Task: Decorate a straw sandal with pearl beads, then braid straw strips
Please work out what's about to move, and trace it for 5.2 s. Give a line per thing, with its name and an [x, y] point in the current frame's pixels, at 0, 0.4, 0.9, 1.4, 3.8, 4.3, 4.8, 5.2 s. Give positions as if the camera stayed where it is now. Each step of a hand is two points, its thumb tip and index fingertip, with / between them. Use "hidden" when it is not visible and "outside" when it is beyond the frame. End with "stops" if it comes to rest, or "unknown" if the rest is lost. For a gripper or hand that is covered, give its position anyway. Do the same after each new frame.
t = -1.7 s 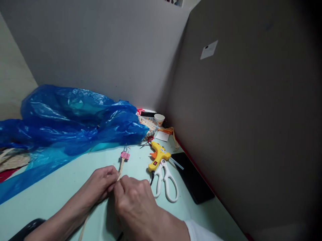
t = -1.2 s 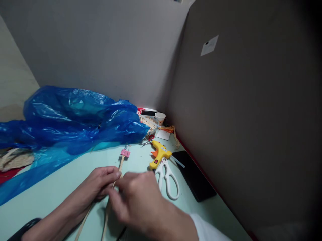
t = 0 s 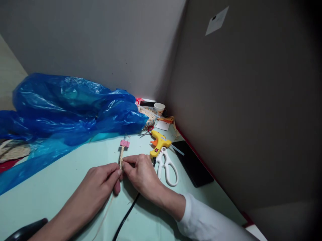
left hand: [123, 169]/[115, 189] [127, 180]/[124, 186] [120, 163]/[120, 162] [125, 164]/[120, 166] [119, 167]/[114, 179] [122, 184]/[125, 190] unknown
right hand: [125, 165]/[127, 176] [123, 166]/[121, 176] [121, 167]/[114, 175] [122, 168]/[120, 174] [123, 167]/[121, 178] [124, 167]/[123, 177] [122, 168]/[118, 180] [123, 168]/[115, 179]

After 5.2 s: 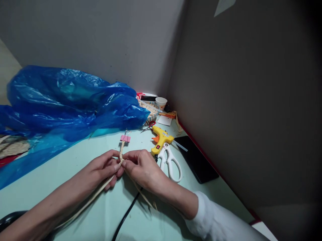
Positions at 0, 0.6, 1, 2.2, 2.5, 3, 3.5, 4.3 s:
left hand: [126, 163]/[124, 162] [126, 164]/[121, 174] [127, 166]/[118, 172] [125, 174]/[120, 175] [128, 173]/[122, 174] [129, 175]/[119, 181] [120, 171]/[115, 184] [121, 174]/[116, 188]
right hand: [124, 163]/[116, 175] [126, 166]/[124, 164] [129, 165]/[129, 173] [122, 163]/[123, 168] [125, 161]/[121, 170] [123, 163]/[125, 176] [126, 167]/[135, 173] [122, 166]/[117, 176]

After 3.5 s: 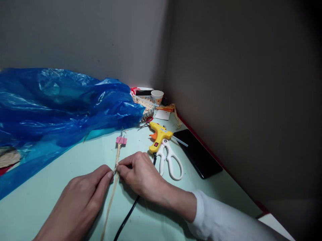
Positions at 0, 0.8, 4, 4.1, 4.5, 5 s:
left hand: [116, 175]/[113, 188] [117, 178]/[114, 193] [117, 180]/[109, 190] [118, 183]/[109, 197] [119, 191]/[122, 196] [121, 172]/[118, 167]
right hand: [122, 170]/[131, 177] [119, 169]/[113, 181] [122, 172]/[116, 179] [121, 173]/[116, 180] [120, 175]/[127, 186] [119, 173]/[108, 183]

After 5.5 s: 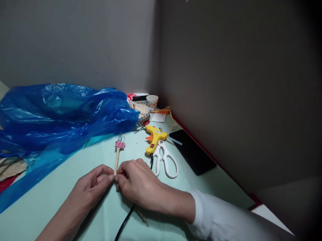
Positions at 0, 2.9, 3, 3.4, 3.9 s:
braided straw strips: [116, 170] hidden [100, 165] [90, 160] [113, 150]
right hand: [119, 177]/[118, 187] [114, 142]/[124, 134] [114, 142]/[124, 134] [114, 141]/[125, 134] [113, 140]/[127, 136]

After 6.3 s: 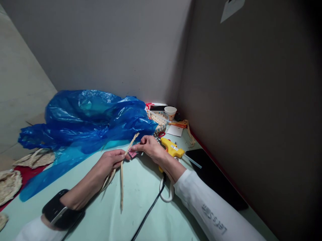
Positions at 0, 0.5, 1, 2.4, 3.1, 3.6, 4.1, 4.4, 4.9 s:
braided straw strips: [125, 154] [128, 153] [127, 151] [127, 162] [127, 162] [129, 162] stops
left hand: [132, 156]/[131, 159] [134, 155]/[134, 159] [131, 152]/[132, 156] [132, 163]/[128, 169] [130, 169]/[125, 175] unknown
right hand: [129, 148]/[143, 144] [129, 148]/[143, 146] [130, 146]/[144, 145] [127, 166]/[128, 165] [128, 167]/[123, 176] [130, 165]/[124, 172] [132, 169]/[132, 179] [131, 170]/[127, 178] [131, 171]/[121, 176]

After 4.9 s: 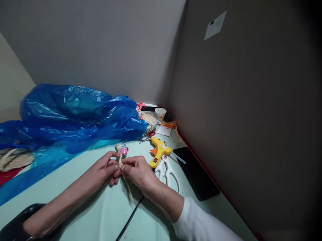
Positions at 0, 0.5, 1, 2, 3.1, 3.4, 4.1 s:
left hand: [123, 163]/[122, 159] [125, 164]/[119, 170] [126, 167]/[116, 173] [121, 167]/[118, 171] [123, 178]/[119, 194] [120, 184]/[126, 183] [126, 166]/[124, 168]
right hand: [122, 170]/[111, 174] [123, 172]/[120, 165] [126, 170]/[124, 174] [119, 168]/[115, 179] [123, 168]/[120, 178] [121, 167]/[116, 177] [124, 169]/[115, 177]

